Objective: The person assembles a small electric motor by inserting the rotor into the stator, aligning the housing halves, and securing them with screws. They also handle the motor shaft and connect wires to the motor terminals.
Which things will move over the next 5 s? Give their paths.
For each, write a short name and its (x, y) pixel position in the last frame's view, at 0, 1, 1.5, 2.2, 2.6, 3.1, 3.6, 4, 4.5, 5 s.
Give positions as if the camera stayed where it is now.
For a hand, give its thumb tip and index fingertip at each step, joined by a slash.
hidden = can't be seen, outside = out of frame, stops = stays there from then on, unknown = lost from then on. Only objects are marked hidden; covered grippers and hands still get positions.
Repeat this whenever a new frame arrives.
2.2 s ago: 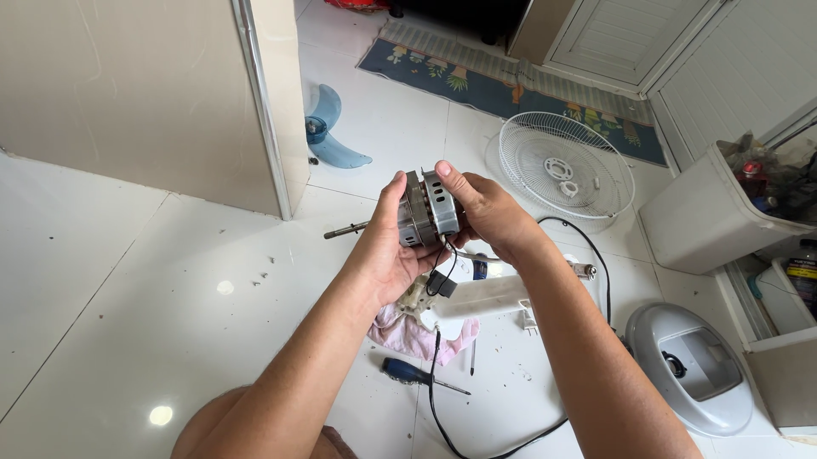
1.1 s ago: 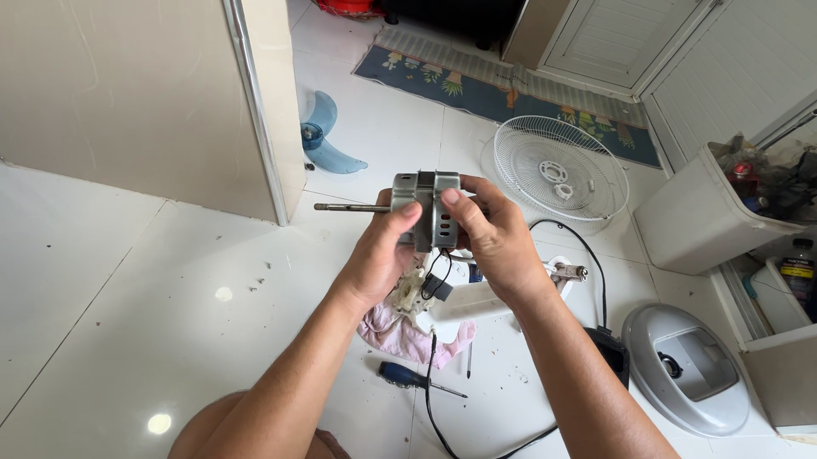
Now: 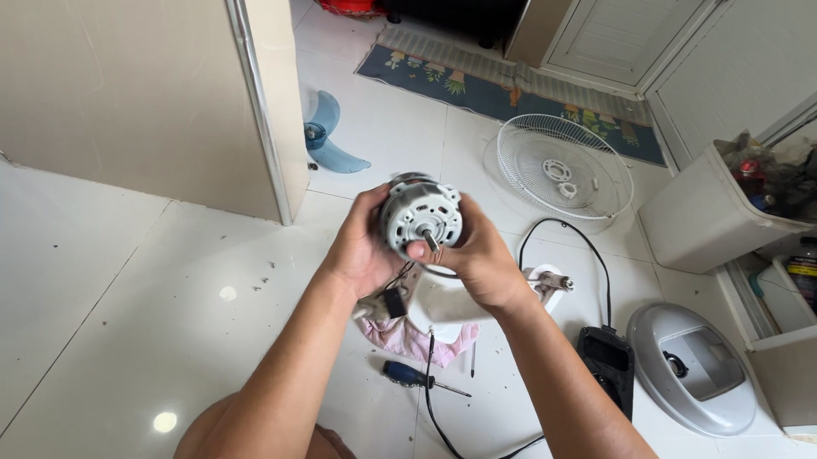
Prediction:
silver fan motor: (421, 218) (428, 195) (434, 193) (436, 193) (440, 194) (437, 193) (434, 193) (455, 209) (491, 272) (480, 276)
left hand: (381, 183)/(423, 188) (441, 220)/(406, 184) (457, 230)/(409, 183) (458, 235)/(410, 183) (451, 233)/(410, 176) (451, 227)/(408, 181) (448, 228)/(407, 180) (442, 250)/(433, 182) (460, 295)/(492, 237) (445, 299)/(484, 240)
right hand: (411, 252)/(420, 201) (456, 249)/(476, 225) (469, 234)/(466, 254) (475, 232)/(464, 258) (479, 231)/(471, 255) (473, 235)/(477, 246) (466, 233)/(472, 240) (499, 228)/(486, 233) (534, 171)/(521, 158) (517, 183)/(523, 192)

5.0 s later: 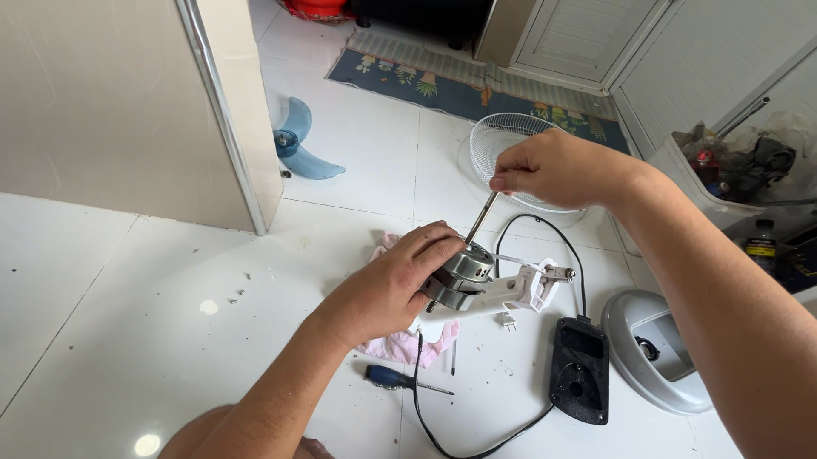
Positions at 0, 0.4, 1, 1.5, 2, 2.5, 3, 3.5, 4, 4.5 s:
silver fan motor: (460, 274) (455, 268) (456, 272) (457, 267) (413, 208) (398, 195) (397, 192) stops
left hand: (426, 298)/(462, 238) (425, 293)/(456, 236) (431, 296)/(457, 235) (435, 309)/(449, 227) (370, 207)/(410, 193) (351, 185)/(401, 181) (359, 185)/(401, 182) stops
right hand: (493, 182)/(500, 190) (487, 180)/(488, 180) (480, 172)/(508, 194) (480, 183)/(485, 198) (477, 185)/(485, 210) (474, 190)/(489, 218) (473, 196)/(471, 212) (465, 196)/(464, 200) (470, 181)/(475, 212) (470, 181)/(473, 212)

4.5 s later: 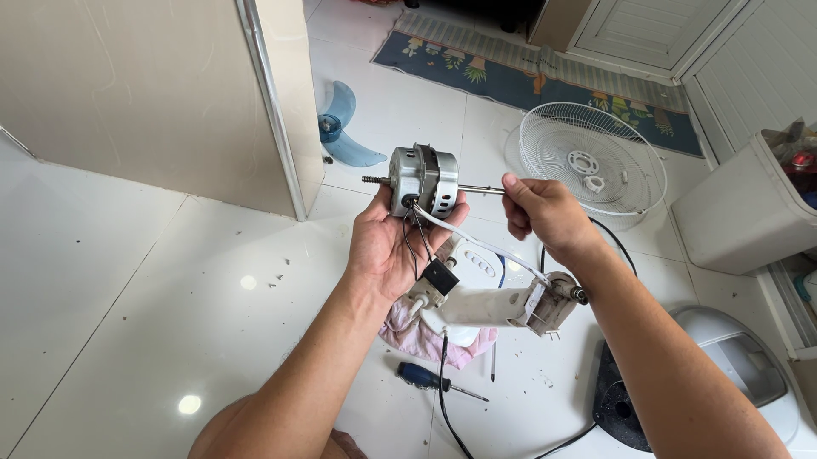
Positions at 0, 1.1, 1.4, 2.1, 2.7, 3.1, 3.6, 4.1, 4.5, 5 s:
silver fan motor: (424, 182) (426, 176) (425, 182) (413, 178) (411, 178) (410, 187) (418, 198) (406, 191) stops
left hand: (384, 184)/(436, 179) (388, 170)/(435, 162) (397, 180)/(444, 178) (395, 176)/(424, 164) (391, 175)/(419, 166) (399, 189)/(407, 178) (408, 197)/(418, 191) (396, 190)/(406, 184) stops
right hand: (506, 179)/(508, 212) (511, 209)/(513, 219) (435, 248)/(448, 228) (486, 220)/(475, 228) (489, 230)/(460, 229) (623, 240)/(600, 240) (652, 262)/(632, 259) (627, 270)/(610, 271) stops

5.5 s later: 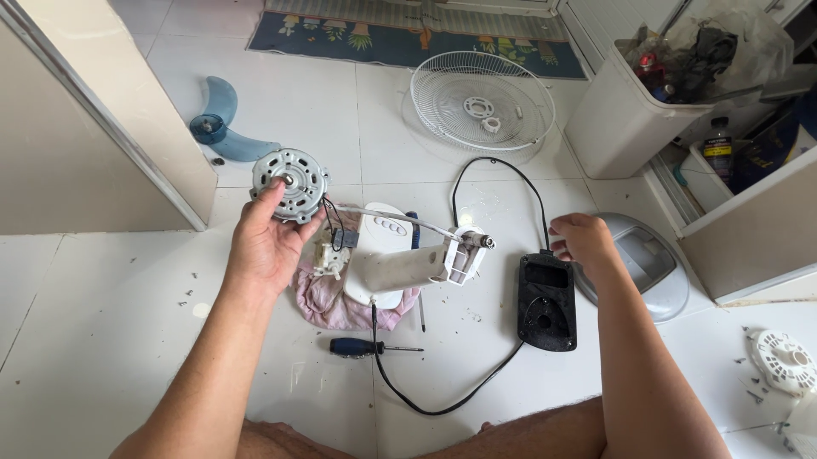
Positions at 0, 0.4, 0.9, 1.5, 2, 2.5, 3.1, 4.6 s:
silver fan motor: (288, 185) (295, 189) (339, 172) (389, 174) (397, 177) (391, 180) (429, 199) (432, 206)
left hand: (275, 185)/(288, 175) (287, 192)/(289, 173) (335, 173)/(337, 156) (385, 172)/(387, 154) (398, 172)/(372, 170) (391, 179)/(370, 172) (431, 195)/(411, 189) (432, 204)/(433, 197)
right hand: (556, 224)/(552, 227) (560, 216)/(554, 216) (680, 274)/(672, 274) (737, 404)/(727, 393) (722, 362)/(732, 361) (775, 341)/(758, 337) outside outside

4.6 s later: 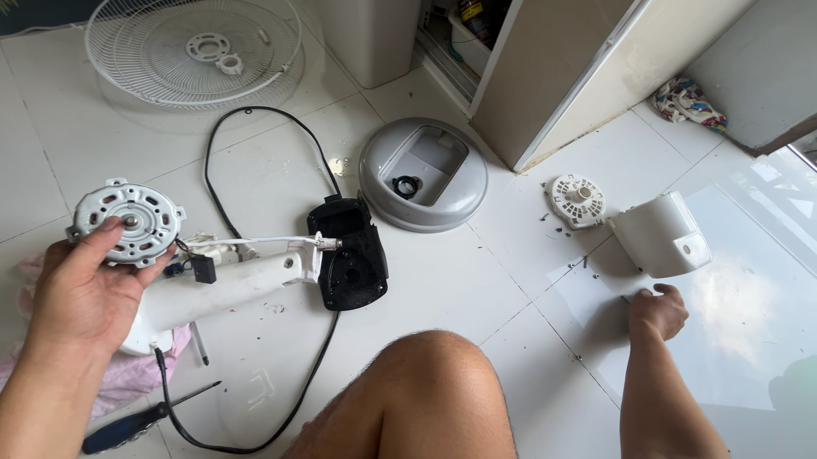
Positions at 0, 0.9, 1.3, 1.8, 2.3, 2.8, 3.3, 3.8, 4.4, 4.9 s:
silver fan motor: (126, 224) (129, 226) (118, 229) (110, 234) (116, 227) (113, 225) (122, 230) (126, 229) (167, 203) (168, 191)
bunch of small screws: (581, 264) (581, 264) (636, 300) (606, 304) (596, 263) (626, 274) (602, 271) (587, 262) (594, 273) (619, 287)
left hand: (113, 226)/(128, 209) (113, 230)/(128, 212) (101, 232)/(116, 213) (92, 236)/(108, 215) (97, 229)/(111, 209) (96, 231)/(110, 211) (106, 235)/(120, 215) (110, 233)/(121, 212) (151, 202)/(166, 190) (161, 185)/(154, 184)
right hand: (648, 297)/(655, 288) (648, 305)/(651, 304) (643, 293)/(642, 274) (613, 281)/(610, 289) (592, 263)/(597, 267) (628, 252)/(630, 262) (603, 265)/(610, 271) (589, 257)/(590, 260) (600, 256)/(602, 264) (625, 272)/(624, 279)

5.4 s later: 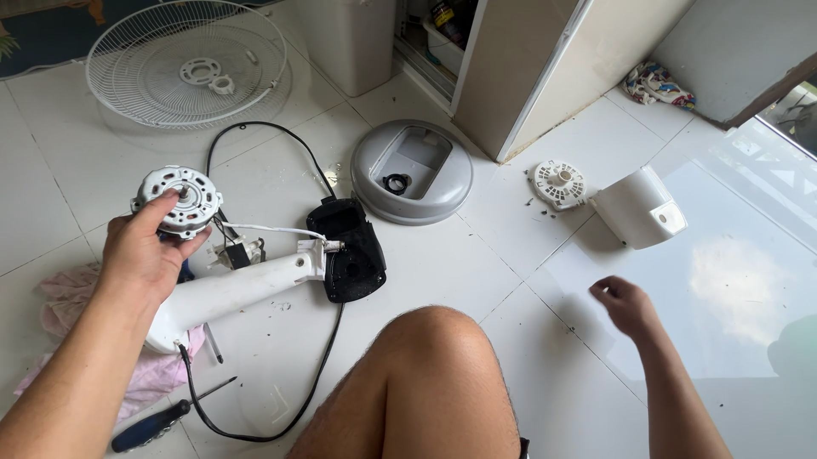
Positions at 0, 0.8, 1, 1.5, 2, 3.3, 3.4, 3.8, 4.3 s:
silver fan motor: (177, 201) (163, 209) (119, 213) outside outside outside outside stops
left hand: (170, 197)/(179, 190) (154, 204)/(161, 195) (103, 215)/(119, 200) outside outside outside outside outside outside
right hand: (592, 289)/(596, 291) (558, 255)/(563, 273) (484, 218)/(475, 223) (223, 164)/(212, 176) (169, 248)/(161, 259) (275, 313)/(265, 310) (277, 312)/(267, 307) (273, 287)/(270, 283) (273, 283)/(273, 274)

